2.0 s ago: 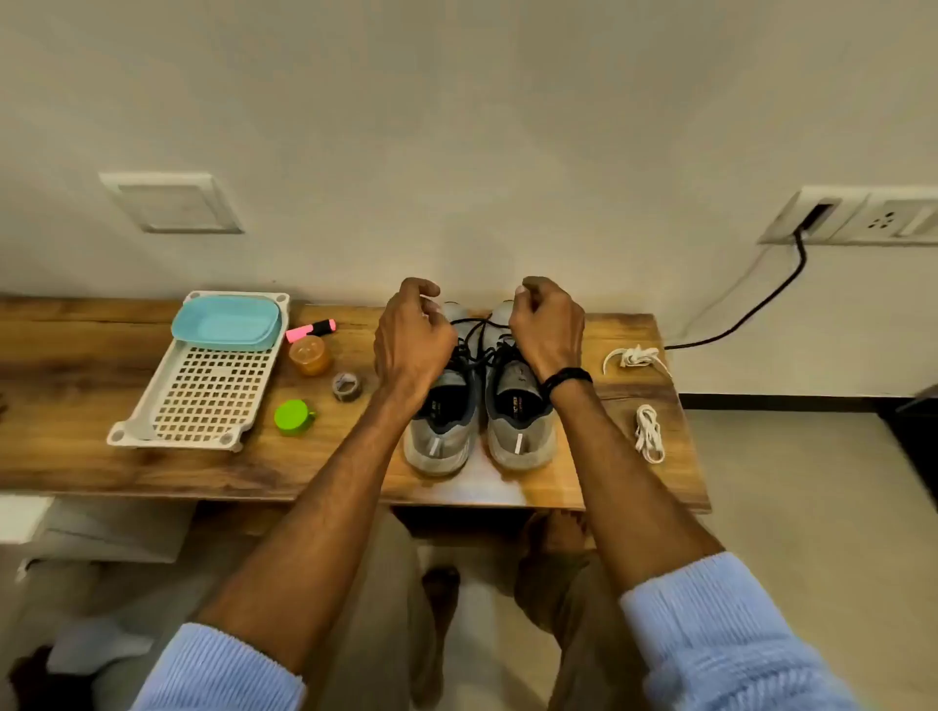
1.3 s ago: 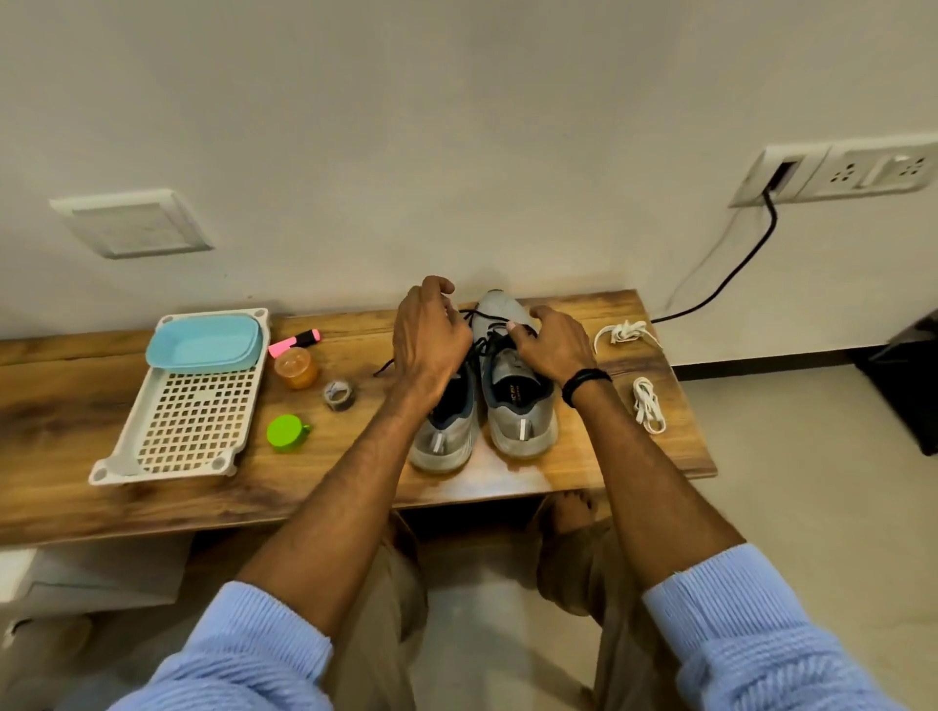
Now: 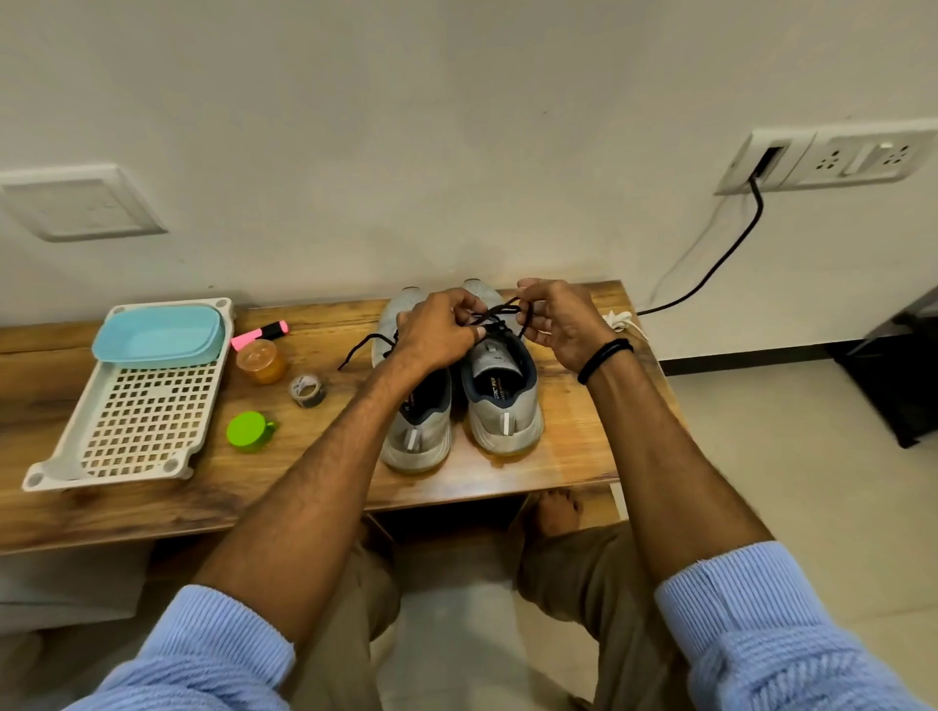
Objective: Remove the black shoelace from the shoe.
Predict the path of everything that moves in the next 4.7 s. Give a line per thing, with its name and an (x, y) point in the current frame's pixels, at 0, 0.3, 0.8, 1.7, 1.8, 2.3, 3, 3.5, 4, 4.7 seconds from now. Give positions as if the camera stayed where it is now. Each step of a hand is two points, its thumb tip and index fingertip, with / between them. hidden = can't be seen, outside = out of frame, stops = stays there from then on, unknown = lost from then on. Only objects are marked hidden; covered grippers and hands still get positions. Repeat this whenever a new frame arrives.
grey sneaker with navy collar: (415, 387) (415, 387) (415, 382) (376, 380) (374, 380) (369, 372) stops
black shoelace: (495, 315) (493, 314) (483, 316) (500, 334) (497, 331) (502, 325) (505, 329) (505, 326) (493, 329) (491, 328)
left hand: (483, 330)/(483, 308) (476, 314)/(473, 295) (475, 382)/(438, 326) (428, 368)/(407, 336) (438, 335)/(421, 332) (433, 292)/(400, 259) (404, 266)/(382, 272) (505, 335)/(468, 335) (477, 350)/(474, 353) (482, 351)/(484, 352)
right hand: (519, 300)/(516, 288) (513, 298)/(509, 294) (501, 312)/(518, 314) (514, 351)/(533, 348) (518, 334)/(538, 340) (560, 290)/(557, 293) (615, 293)/(595, 290) (520, 307)/(530, 305) (505, 331)/(511, 334) (494, 344)/(490, 337)

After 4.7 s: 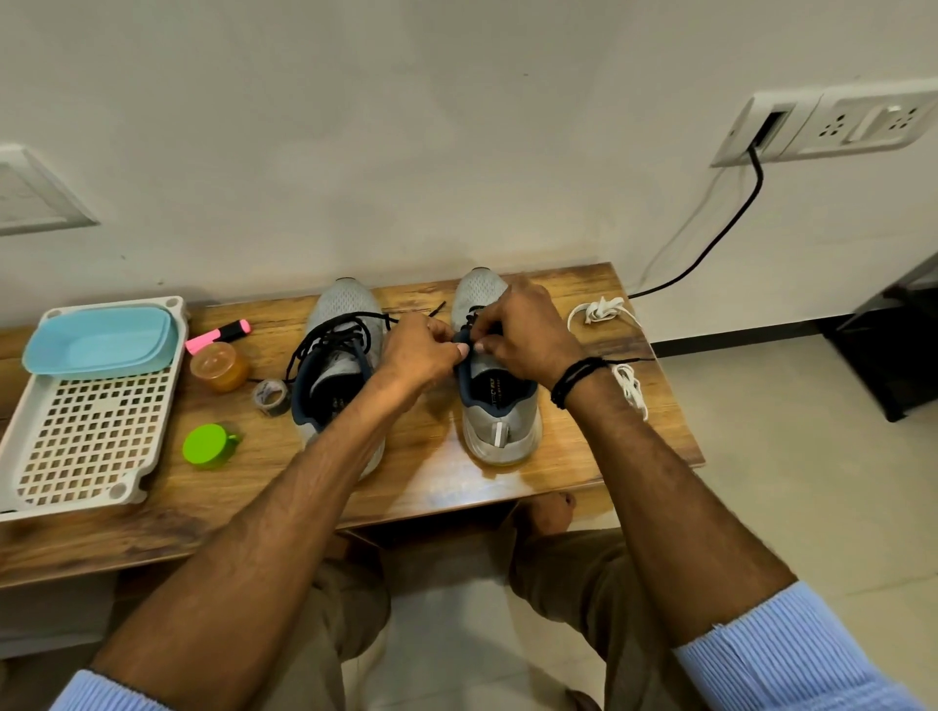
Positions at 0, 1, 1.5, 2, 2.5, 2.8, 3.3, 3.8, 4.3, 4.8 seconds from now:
grey sneaker with navy collar: (497, 372) (484, 379) (479, 379) (480, 383) (480, 386) (492, 385) stops
black shoelace: (473, 323) (475, 327) (471, 330) (464, 339) (481, 334) (463, 349) (491, 333) (471, 341) (467, 352) (467, 349)
left hand: (464, 348)/(466, 349) (442, 347)/(455, 339) (448, 355)/(461, 338) (455, 347)/(461, 342) (437, 361)/(452, 352) (457, 367)/(455, 382) (460, 359)/(464, 355) (468, 356)/(443, 348) (460, 359)/(462, 366) (460, 355)/(458, 365)
right hand: (476, 340)/(472, 332) (472, 340)/(465, 324) (500, 327)/(501, 307) (465, 334)/(463, 326) (511, 295)/(510, 297) (466, 335)/(462, 331) (526, 305)/(528, 310) (475, 351)/(473, 349) stops

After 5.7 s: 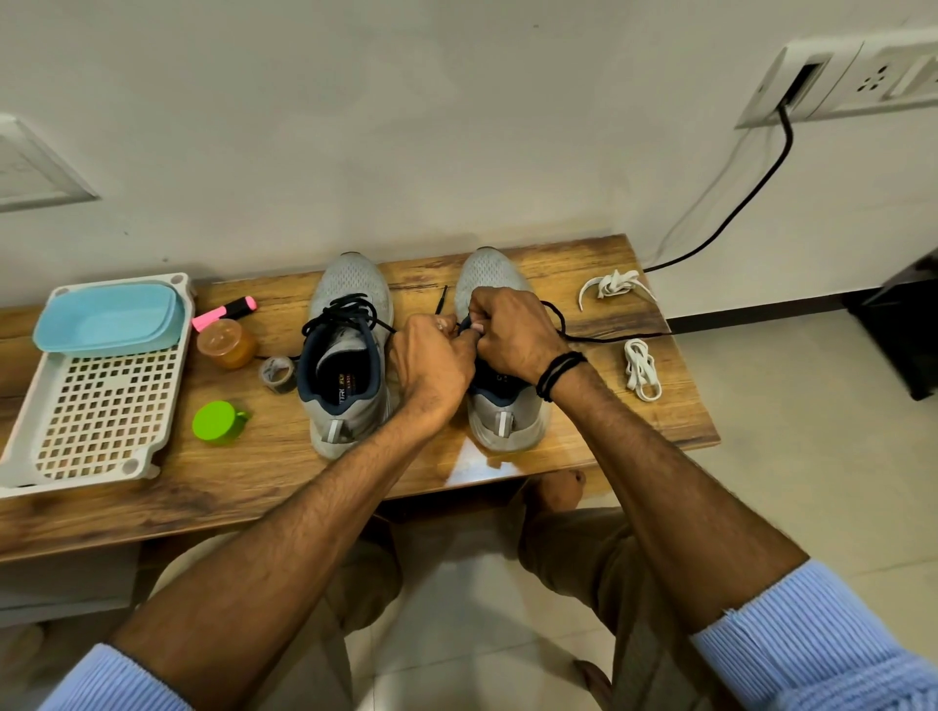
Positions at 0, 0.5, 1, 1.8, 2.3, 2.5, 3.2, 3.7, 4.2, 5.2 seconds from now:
black shoelace: (471, 323) (470, 318) (475, 304) (501, 304) (489, 300) (492, 297) (499, 296) (498, 300) (511, 313) (516, 311)
left hand: (476, 323)/(462, 355) (468, 333)/(462, 349) (464, 327)/(465, 331) (463, 316)/(458, 310) (442, 226)/(450, 227) (338, 222)/(340, 210) (458, 251)/(441, 204) (495, 312)/(495, 288) (496, 325)/(491, 306) (504, 313)/(505, 304)
right hand: (486, 327)/(480, 326) (488, 328)/(479, 323) (497, 313)/(491, 309) (538, 227)/(528, 234) (484, 254)/(485, 279) (508, 244)/(508, 259) (538, 244)/(537, 226) (499, 304)/(516, 302) (505, 337)/(545, 320) (512, 316)/(537, 319)

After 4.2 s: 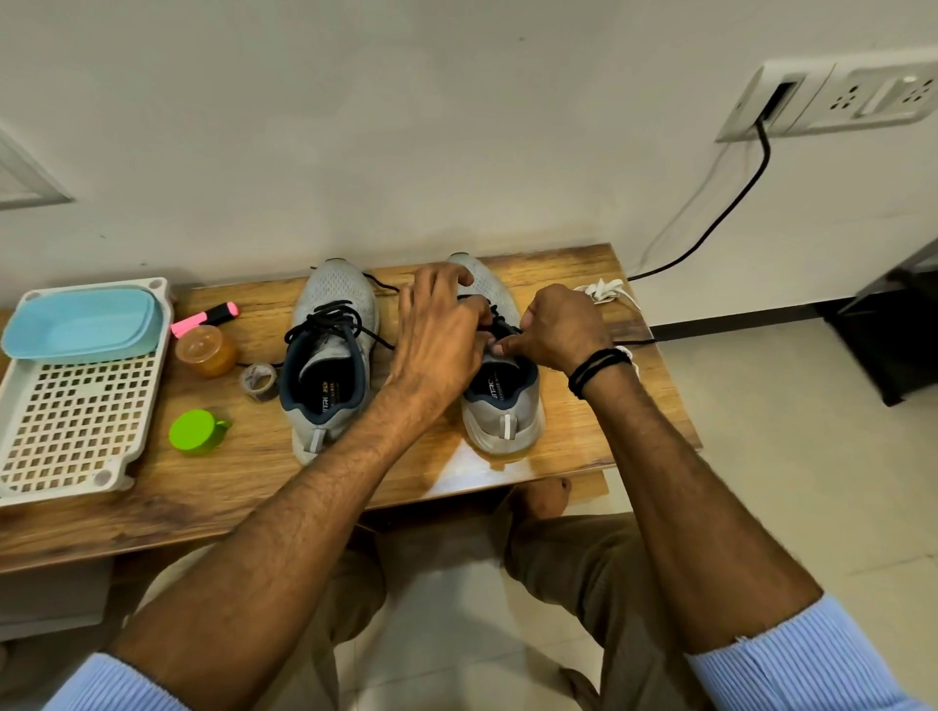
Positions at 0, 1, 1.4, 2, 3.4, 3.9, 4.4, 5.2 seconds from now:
grey sneaker with navy collar: (495, 364) (491, 365) (483, 361) (479, 357) stops
black shoelace: (497, 321) (502, 319) (478, 304) (469, 299) (473, 301) stops
left hand: (481, 333)/(477, 314) (490, 321)/(490, 312) (442, 309)/(436, 269) (386, 276)/(382, 276) (481, 333)/(488, 319) (481, 339)/(488, 327) (477, 328)/(481, 318) (418, 292)/(429, 311)
right hand: (491, 345)/(530, 328) (498, 324)/(523, 327) (502, 327)/(517, 330) (507, 323)/(521, 327) (499, 327)/(510, 329) (502, 326)/(511, 335) (492, 326)/(504, 335) (507, 324)/(512, 329)

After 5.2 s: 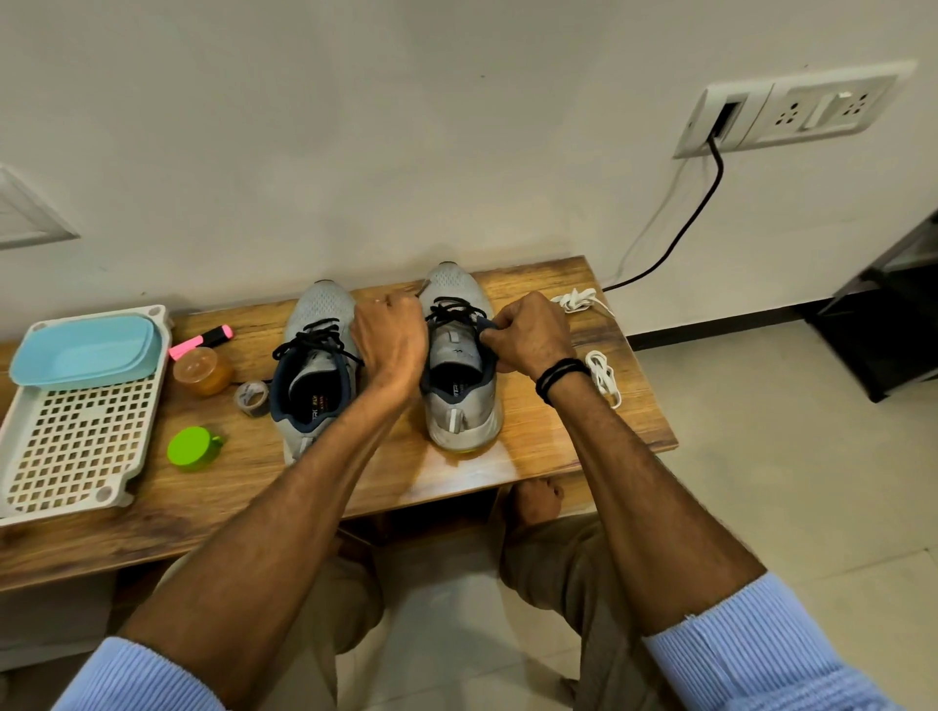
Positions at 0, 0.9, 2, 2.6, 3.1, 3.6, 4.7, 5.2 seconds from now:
black shoelace: (453, 312) (441, 310) stops
left hand: (397, 306)/(406, 323) (425, 327)/(422, 323) (417, 330)/(418, 320) (408, 337)/(408, 332) (405, 333)/(416, 328) (400, 331)/(412, 336) (406, 335)/(420, 330) (411, 331)/(422, 327)
right hand: (483, 334)/(489, 339) (456, 297)/(461, 302) (462, 288)/(461, 281) (440, 332)/(434, 325) (457, 317)/(451, 295) (473, 303)/(485, 297) (439, 323)/(444, 313) (436, 321)/(441, 303)

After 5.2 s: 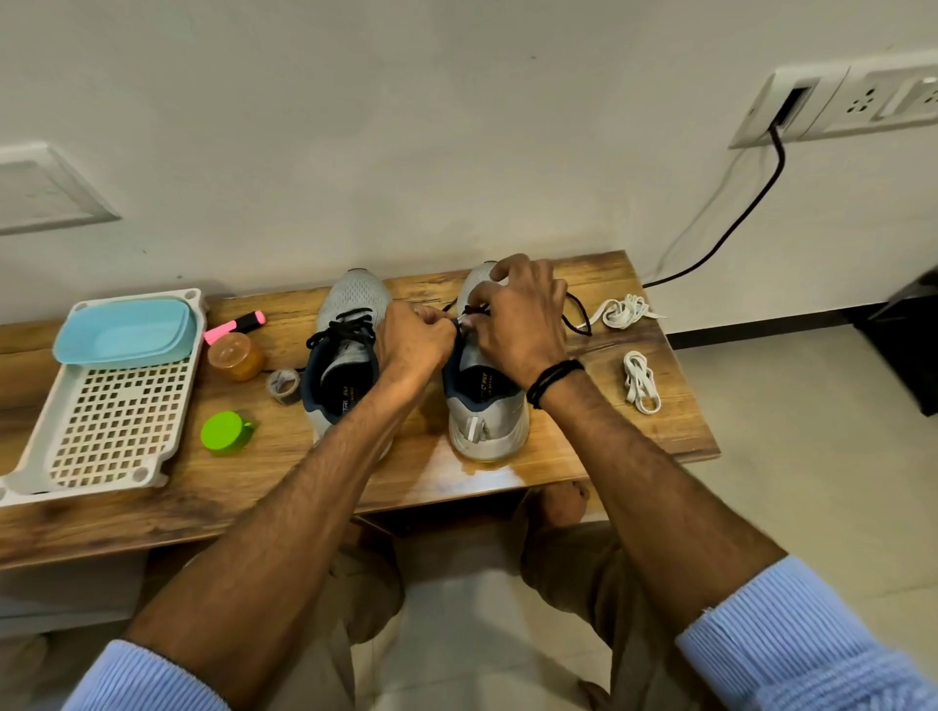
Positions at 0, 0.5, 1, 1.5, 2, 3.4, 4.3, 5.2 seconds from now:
black shoelace: (473, 309) (488, 308) (461, 308) (458, 309) (462, 308) (532, 320) (498, 312) (501, 319)
left hand: (446, 324)/(457, 321) (427, 329)/(441, 329) (437, 332)/(450, 329) (448, 324)/(441, 327) (455, 321)/(445, 330) (443, 323)/(450, 322) (403, 261)/(431, 272) (482, 317)/(485, 304)
right hand: (471, 315)/(477, 297) (558, 290)/(579, 287) (465, 326)/(467, 311) (465, 330)/(471, 314) (466, 322)/(464, 315) (452, 315)/(457, 316) (559, 264)/(551, 255) (500, 331)/(514, 335)

